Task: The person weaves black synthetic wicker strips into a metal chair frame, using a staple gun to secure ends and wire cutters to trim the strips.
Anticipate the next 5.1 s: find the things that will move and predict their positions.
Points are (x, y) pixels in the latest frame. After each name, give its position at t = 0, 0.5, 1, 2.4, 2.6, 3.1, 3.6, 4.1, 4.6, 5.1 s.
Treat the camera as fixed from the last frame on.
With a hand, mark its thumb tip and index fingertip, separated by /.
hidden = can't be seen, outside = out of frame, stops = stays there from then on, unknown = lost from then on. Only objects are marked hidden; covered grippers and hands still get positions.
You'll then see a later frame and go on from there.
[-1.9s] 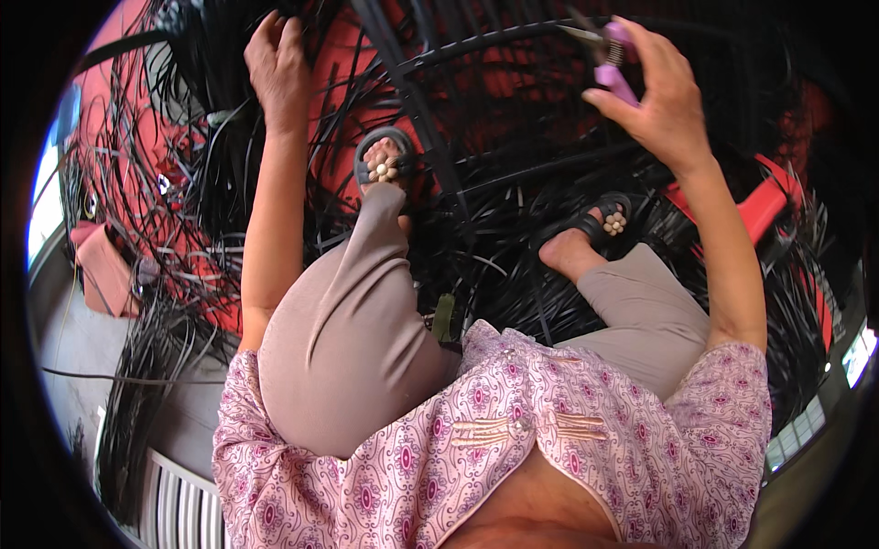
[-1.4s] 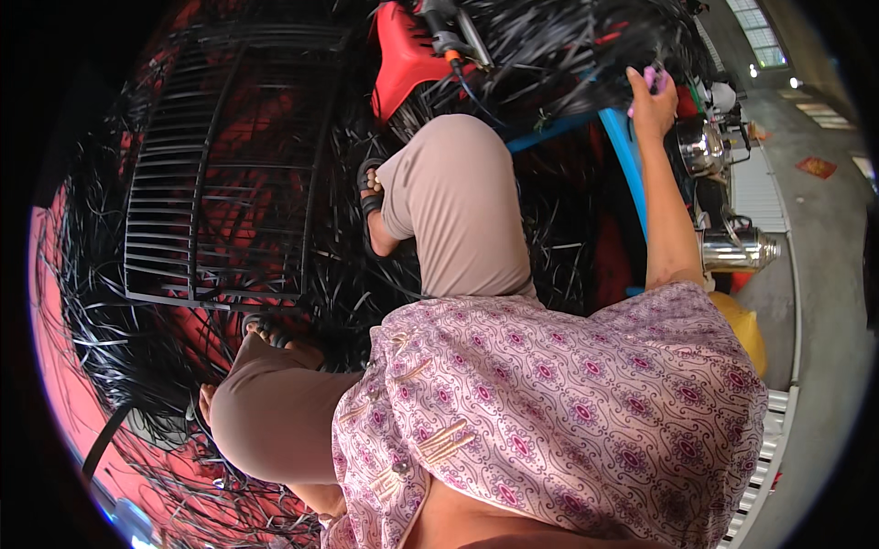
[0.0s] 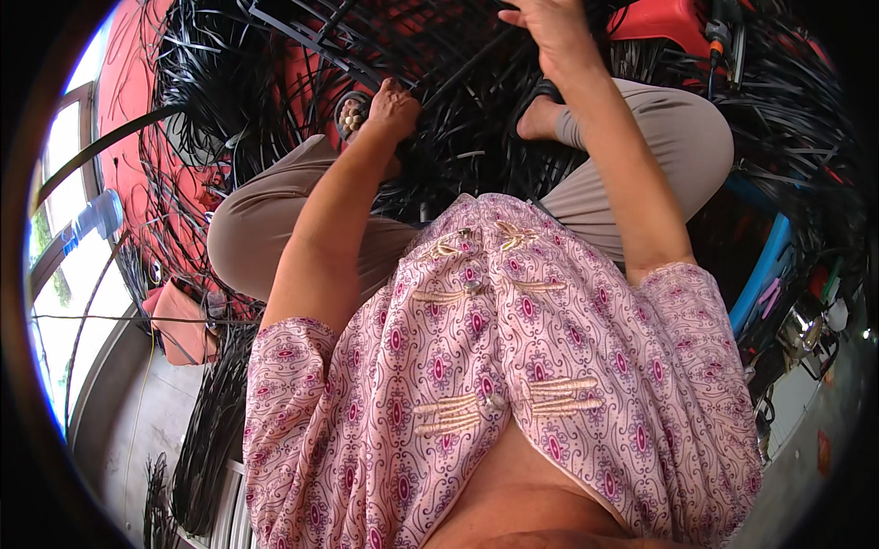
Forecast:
black metal chair frame with woven strips: (385, 34) (447, 15) outside (379, 1) outside outside outside outside outside outside
long black wicker strip: hidden hidden hidden hidden hidden (305, 41) (298, 44) (256, 36) (241, 16) (226, 47)
left hand: (407, 126)/(407, 114) outside (189, 15)/(219, 30) outside/(291, 12) outside/(300, 8) (302, 4)/(314, 11) (275, 49)/(287, 31) (252, 20)/(230, 45) (232, 45)/(209, 58) unknown
right hand: outside outside outside (322, 69)/(328, 61) (314, 71)/(316, 74) (302, 47)/(328, 59) (304, 55)/(326, 73) (278, 41)/(270, 67) (253, 12)/(263, 42) (278, 41)/(276, 40)

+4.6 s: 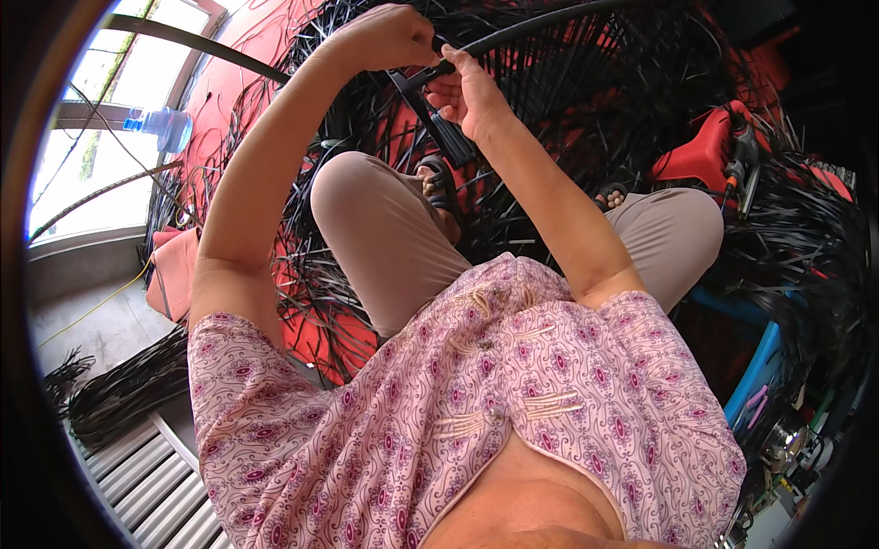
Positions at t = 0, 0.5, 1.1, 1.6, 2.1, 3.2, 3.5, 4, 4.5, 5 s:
black metal chair frame with woven strips: (536, 75) (536, 75) (559, 81) (558, 88) (575, 91) (562, 93) (541, 86) (509, 65) (519, 66) (507, 66)
long black wicker strip: (439, 45) (417, 58) hidden hidden hidden (441, 421) (384, 91) (397, 57) (414, 44) (409, 39)
left hand: (429, 59)/(407, 57) outside unknown
right hand: (446, 49)/(437, 72) (444, 79)/(442, 78) (451, 52)/(441, 47) (449, 72)/(437, 51) (441, 70)/(424, 52) (434, 85)/(430, 58) (425, 87)/(432, 68) (407, 87)/(412, 67) (401, 90)/(409, 62) (393, 84)/(397, 67)

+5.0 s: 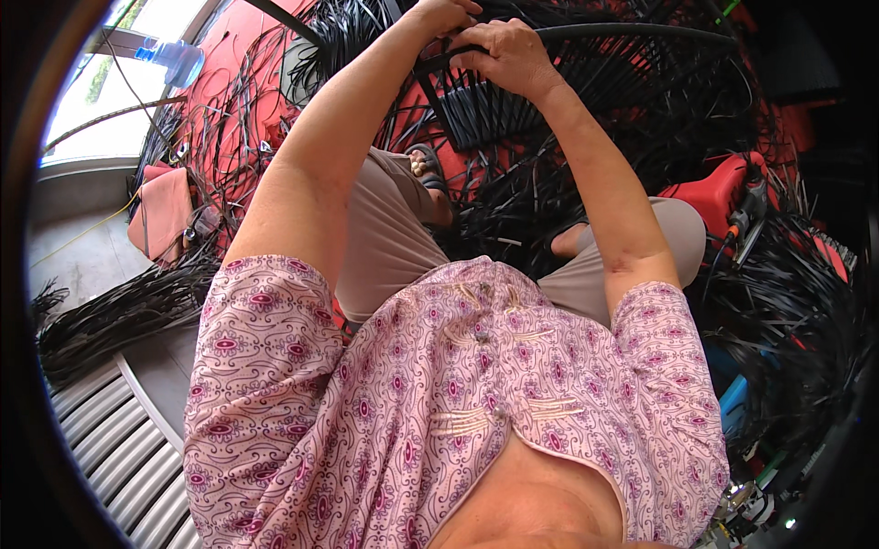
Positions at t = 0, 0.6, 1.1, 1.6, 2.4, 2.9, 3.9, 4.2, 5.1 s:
black metal chair frame with woven strips: (577, 80) (576, 79) (549, 72) (570, 81) (571, 80) (582, 82) (528, 84) stops
long black wicker strip: (474, 21) (473, 27) (436, 69) (454, 73) (458, 65) (480, 84) (474, 132) (456, 80) (472, 115)
left hand: (474, 24)/(478, 15) (471, 26)/(477, 18) (442, 54)/(447, 50) (450, 66)/(451, 65) (443, 3)/outside (486, 71)/(486, 38) unknown
right hand: (452, 62)/(457, 46) (503, 43)/(522, 22) (448, 83)/(456, 70) (443, 82)/(455, 69) (466, 78)/(467, 82) (478, 81)/(476, 87) (478, 130)/(477, 135) (461, 89)/(461, 97) (472, 103)/(471, 109)

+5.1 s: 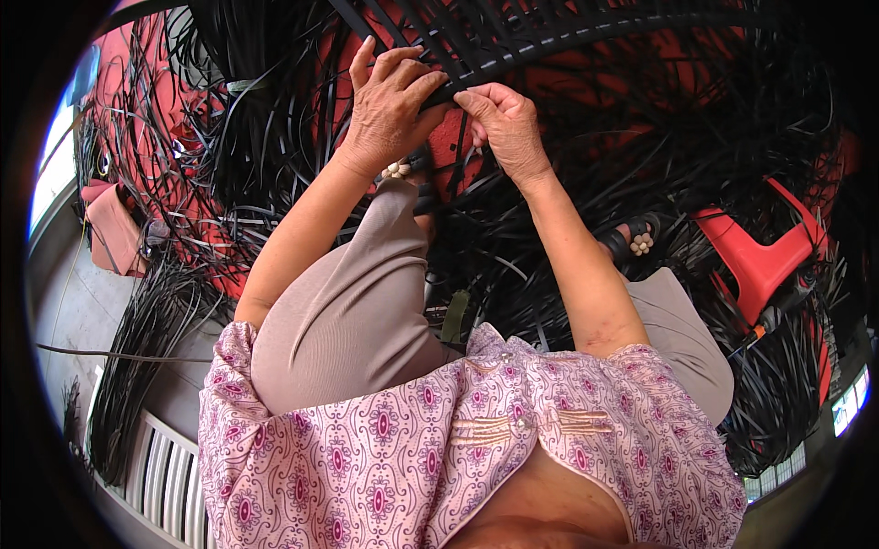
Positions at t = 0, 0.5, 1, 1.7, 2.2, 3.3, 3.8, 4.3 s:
black metal chair frame with woven strips: (563, 30) (557, 33) (550, 19) outside outside hidden outside outside
long black wicker strip: (461, 121) (462, 124) (462, 124) (475, 119) (479, 76) (815, 391) (382, 2) (181, 89)
left hand: (444, 106)/(445, 76) (442, 107)/(445, 77) (443, 107)/(444, 80) (456, 102)/(448, 78) (485, 51)/(447, 22) unknown
right hand: (461, 96)/(459, 103) (461, 95)/(460, 109) (461, 98)/(467, 117) (486, 106)/(483, 113) (480, 65)/(482, 58) (826, 403)/(807, 369) (388, 53)/outside (239, 157)/(244, 83)

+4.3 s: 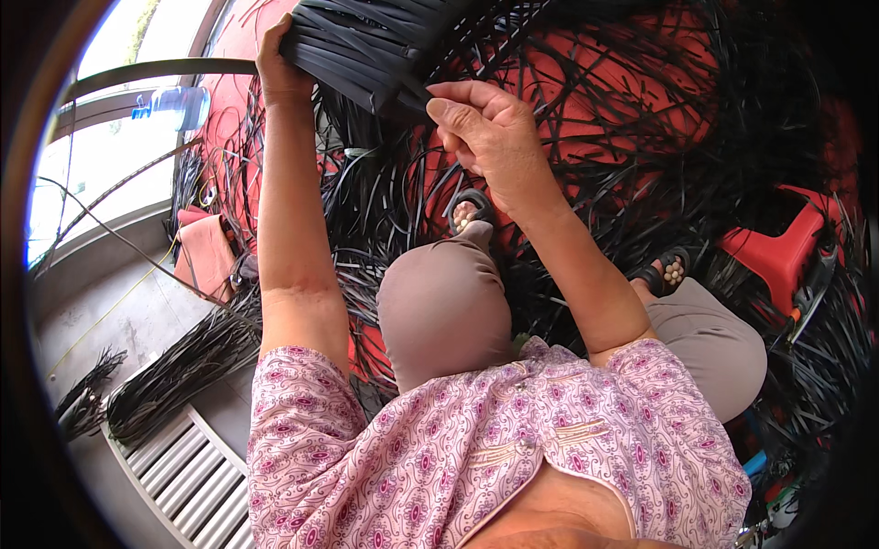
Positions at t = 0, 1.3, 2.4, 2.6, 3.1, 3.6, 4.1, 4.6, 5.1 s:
black metal chair frame with woven strips: (398, 41) (388, 50) (359, 100) (358, 101) (428, 19) (422, 11) (430, 32) (428, 58) (435, 79)
long black wicker strip: (416, 93) (421, 95) (449, 116) (450, 116) (467, 121) hidden hidden hidden hidden
left hand: (275, 24)/(292, 18) (271, 29)/(290, 21) (240, 40)/(250, 29) (249, 34)/(258, 26) (281, 23)/(304, 16) (248, 36)/(309, 16) (257, 37)/(298, 18) (273, 12)/outside (347, 114)/(357, 111)
right hand: (432, 108)/(427, 100) (441, 101)/(433, 102) (461, 117)/(460, 119) (462, 115)/(461, 119) (467, 117)/(467, 120) (468, 110)/(465, 109) (470, 112)/(458, 96) (483, 93)/(478, 81) (483, 70)/(484, 71)

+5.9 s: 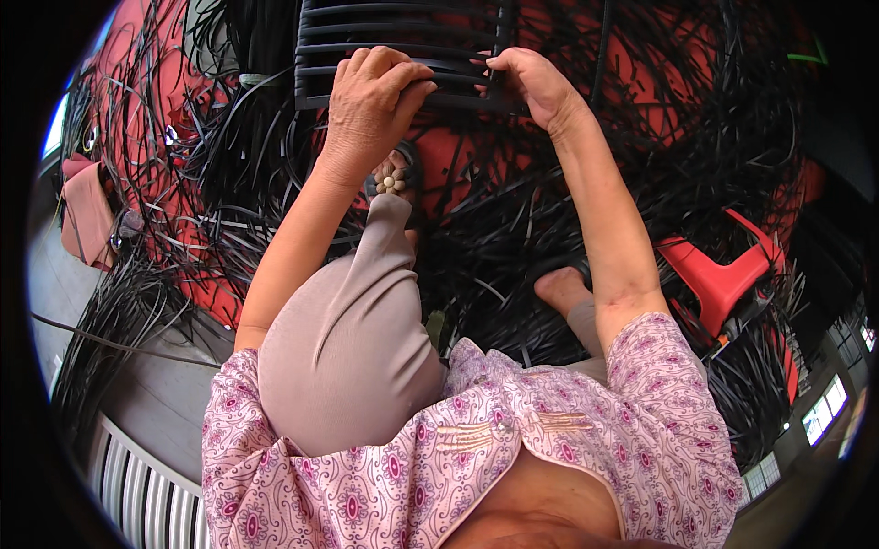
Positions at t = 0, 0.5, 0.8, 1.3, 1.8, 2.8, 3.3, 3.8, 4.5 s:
black metal chair frame with woven strips: (446, 41) (462, 42) (474, 46) (473, 52) (473, 52) (473, 52) (473, 52) (466, 58) (465, 58)
long black wicker strip: (453, 74) (474, 69) (484, 65) (487, 71) (488, 87) (387, 73) (391, 72) (477, 89) (383, 115)
left hand: (427, 87)/(426, 72) (465, 85)/(458, 75) (471, 83)/(462, 76) (473, 82)/(466, 77) (477, 103)/(477, 92) (471, 93)/(459, 92) (472, 92)/(462, 89) (474, 93)/(445, 97) (506, 126)/(493, 131)
right hand: (490, 59)/(474, 60) (505, 67)/(480, 59) (504, 76)/(492, 70) (510, 89)/(506, 83) (509, 92)/(506, 93) (503, 92)/(490, 85) (496, 90)/(493, 97) (492, 80)/(501, 94) (490, 85)/(497, 100)

